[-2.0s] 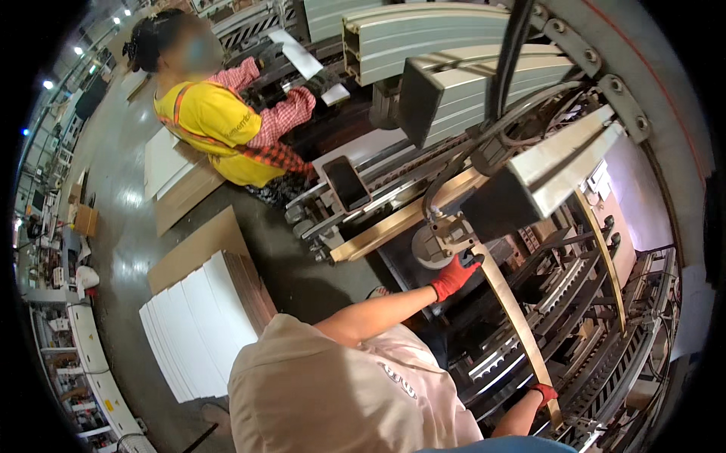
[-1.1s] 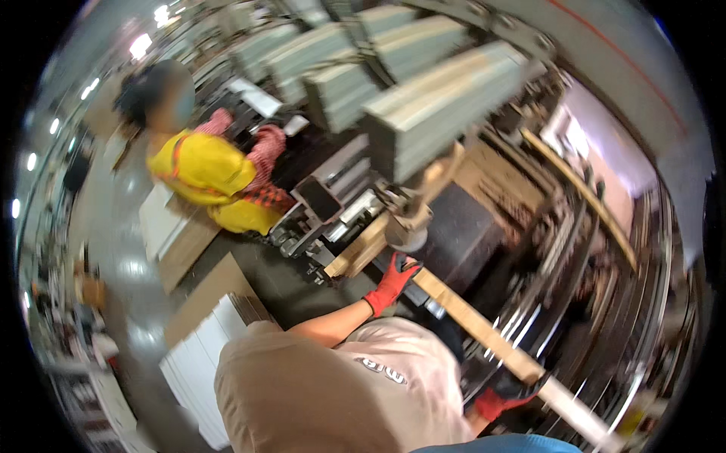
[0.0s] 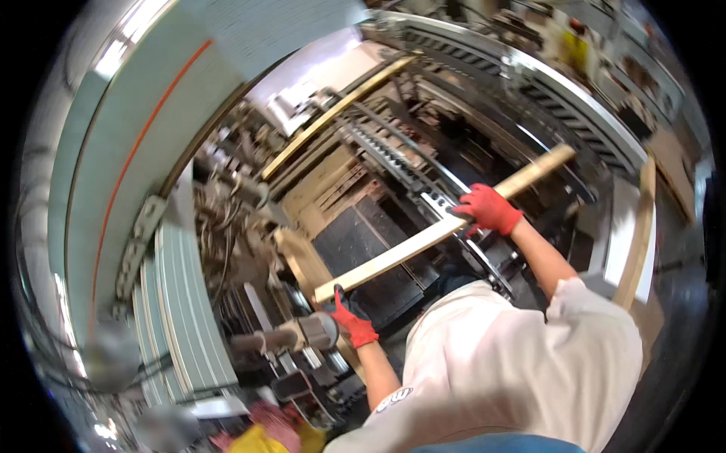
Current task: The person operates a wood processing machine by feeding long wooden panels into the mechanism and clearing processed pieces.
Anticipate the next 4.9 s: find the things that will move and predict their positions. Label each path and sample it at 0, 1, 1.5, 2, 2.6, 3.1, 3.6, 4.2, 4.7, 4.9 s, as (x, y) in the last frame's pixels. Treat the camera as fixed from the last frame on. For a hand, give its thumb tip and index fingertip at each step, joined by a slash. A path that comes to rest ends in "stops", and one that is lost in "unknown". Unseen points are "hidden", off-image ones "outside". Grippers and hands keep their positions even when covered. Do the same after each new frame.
long wooden strip: (440, 230) (418, 194) (399, 218) (400, 219) (407, 208) (411, 205) (417, 202) (314, 296) (295, 294) (297, 291)
left hand: (336, 288)/(328, 286) (333, 283)/(329, 280) (344, 275)/(332, 279) (340, 277)/(330, 279) (334, 281)/(327, 283) (359, 268)/(330, 264) (399, 256)/(381, 236) (384, 349)/(365, 350) (346, 332)/(339, 337) (348, 332)/(339, 339)
right hand: (470, 235)/(458, 210) (483, 144)/(489, 154) (485, 138)/(484, 150) (486, 137)/(485, 147) (485, 141)/(489, 148) (466, 179)/(475, 176) (461, 208)/(473, 190) (469, 202)/(477, 183) stops

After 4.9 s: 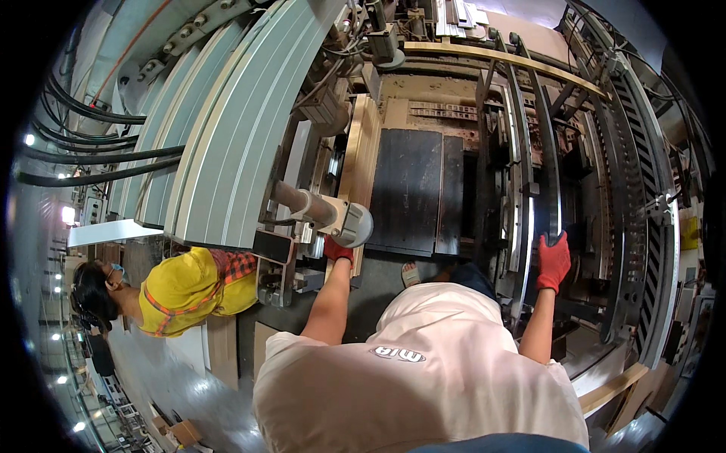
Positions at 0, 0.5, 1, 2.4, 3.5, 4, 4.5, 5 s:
long wooden strip: (357, 172) (356, 174) (320, 239) stops
long wooden strip: (609, 390) (609, 390) (609, 390) (599, 428) (529, 245) (548, 212) (498, 201) (495, 197)
left hand: (349, 233)/(336, 231) (342, 258)/(330, 254) (388, 230)/(369, 218) (515, 287)/(540, 273) (358, 210)/(362, 205) (390, 189)/(387, 182) (417, 185)/(394, 177) (414, 185)/(389, 177)
right hand: (546, 236)/(563, 231) (545, 236)/(563, 231) (541, 237)/(556, 237) (589, 424)/(588, 417) (576, 235)/(575, 237) (584, 206)/(586, 214) (595, 211)/(589, 218) (595, 199)/(591, 211)

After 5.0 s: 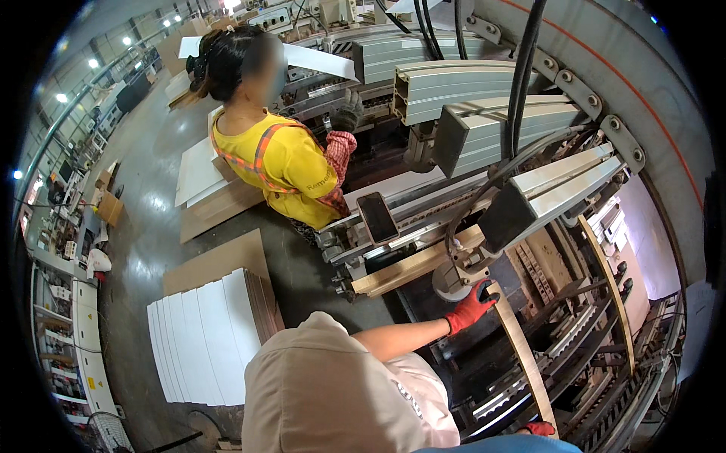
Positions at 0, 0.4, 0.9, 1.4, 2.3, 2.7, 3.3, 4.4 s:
long wooden strip: (529, 362) (528, 361) (531, 367) (532, 371) (504, 409) hidden hidden (507, 406)
left hand: (495, 301)/(487, 278) (494, 301)/(488, 279) (493, 301)/(487, 281) (492, 299)/(486, 280) (456, 325)/(444, 304) (485, 386)/(492, 379) (466, 359)/(471, 351) (430, 297)/(433, 293)
right hand: (556, 428)/(544, 434) (555, 429)/(543, 437) (553, 429)/(542, 429) (555, 427)/(542, 431) (511, 417)/(518, 415) (493, 427)/(502, 421) outside/(497, 452) (504, 435)/(526, 424)

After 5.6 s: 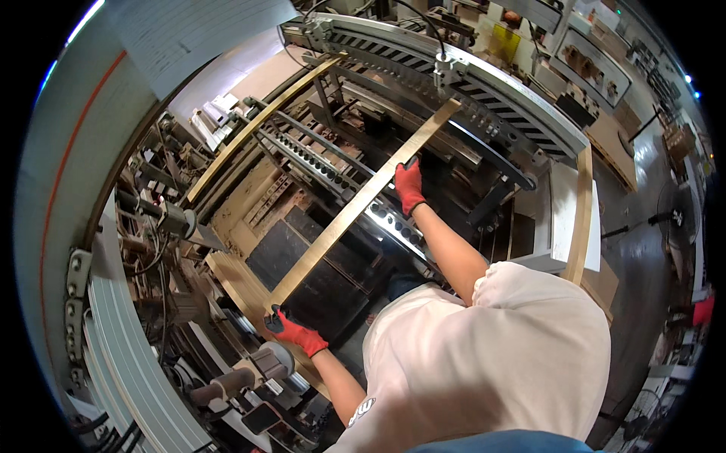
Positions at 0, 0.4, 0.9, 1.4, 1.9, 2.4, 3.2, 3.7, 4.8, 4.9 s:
long wooden strip: (361, 202) (356, 207) (354, 210) (341, 209) (339, 211) (331, 226) (346, 304) (294, 347) (254, 308) (254, 308)
left hand: (276, 308)/(271, 307) (275, 310)/(268, 310) (285, 306)/(273, 313) (280, 296)/(271, 303) (282, 293)/(272, 301) (283, 302)/(280, 304) (399, 410)/(376, 420) (387, 398)/(377, 410) (307, 365)/(293, 374) (310, 364)/(299, 372)
right hand: (397, 163)/(413, 158) (401, 162)/(409, 157) (397, 159)/(399, 165) (399, 177)/(397, 150) (399, 156)/(406, 143) (359, 211)/(356, 203) (334, 286)/(331, 285) (335, 264)/(326, 243) (372, 229)/(365, 210) (372, 229)/(365, 210)

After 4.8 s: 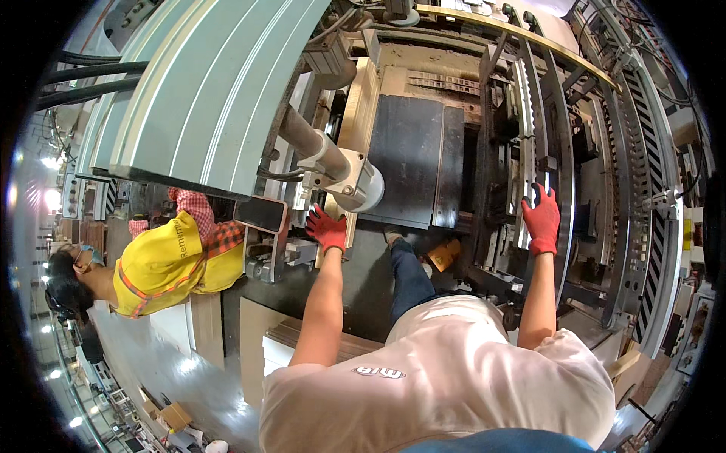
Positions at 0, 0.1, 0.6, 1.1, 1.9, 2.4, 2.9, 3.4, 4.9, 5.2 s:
long wooden strip: (356, 130) (354, 130) (355, 129) (380, 135) stops
long wooden strip: (622, 365) (622, 365) (622, 365) (622, 365) (622, 365) (622, 365) (622, 365) (622, 365) (622, 365) (568, 379)
left hand: (338, 215)/(319, 208) (339, 217)/(322, 213) (350, 224)/(325, 215) (394, 305)/(391, 300) (389, 293)/(384, 292) (397, 305)/(395, 303) (371, 302)/(368, 301) (354, 262)/(348, 264) (527, 295)/(538, 287) (522, 294)/(533, 286)
right hand: (525, 201)/(538, 184) (526, 201)/(537, 185) (525, 199)/(537, 183) (529, 193)/(538, 178) (522, 185)/(530, 169) (528, 189)/(535, 172) (530, 186)/(534, 173) (539, 208)/(557, 189) (532, 336)/(547, 339) (539, 392)/(544, 409)

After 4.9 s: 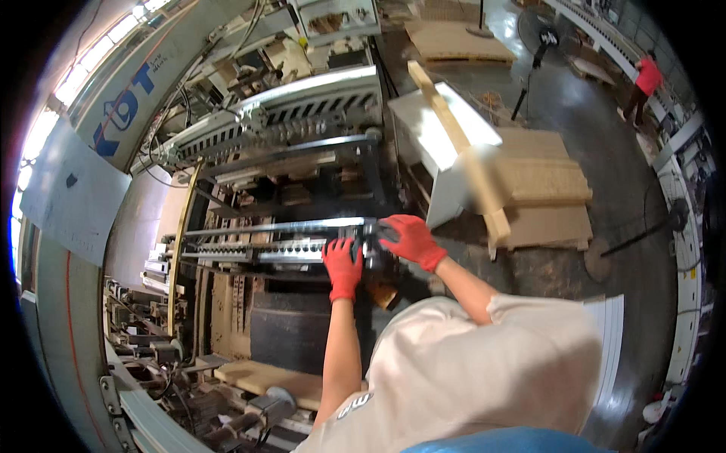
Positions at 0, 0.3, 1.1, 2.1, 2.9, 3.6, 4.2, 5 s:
long wooden strip: (461, 142) (455, 132) (461, 65) (282, 247) (263, 232) (258, 248) (256, 260) (257, 239)
left hand: (358, 249)/(350, 239) (358, 254)/(349, 246) (343, 254)/(336, 236) (276, 375)/(280, 368) (255, 370)/(261, 381) (259, 360)/(261, 377) (264, 365)/(266, 374) (255, 379)/(253, 377)
right hand: (386, 237)/(387, 218) (463, 178)/(482, 159) (460, 134)/(460, 124) (288, 216)/(295, 206) (267, 220)/(279, 202) (268, 215)/(278, 198) (267, 215)/(273, 201) (266, 216)/(280, 200)

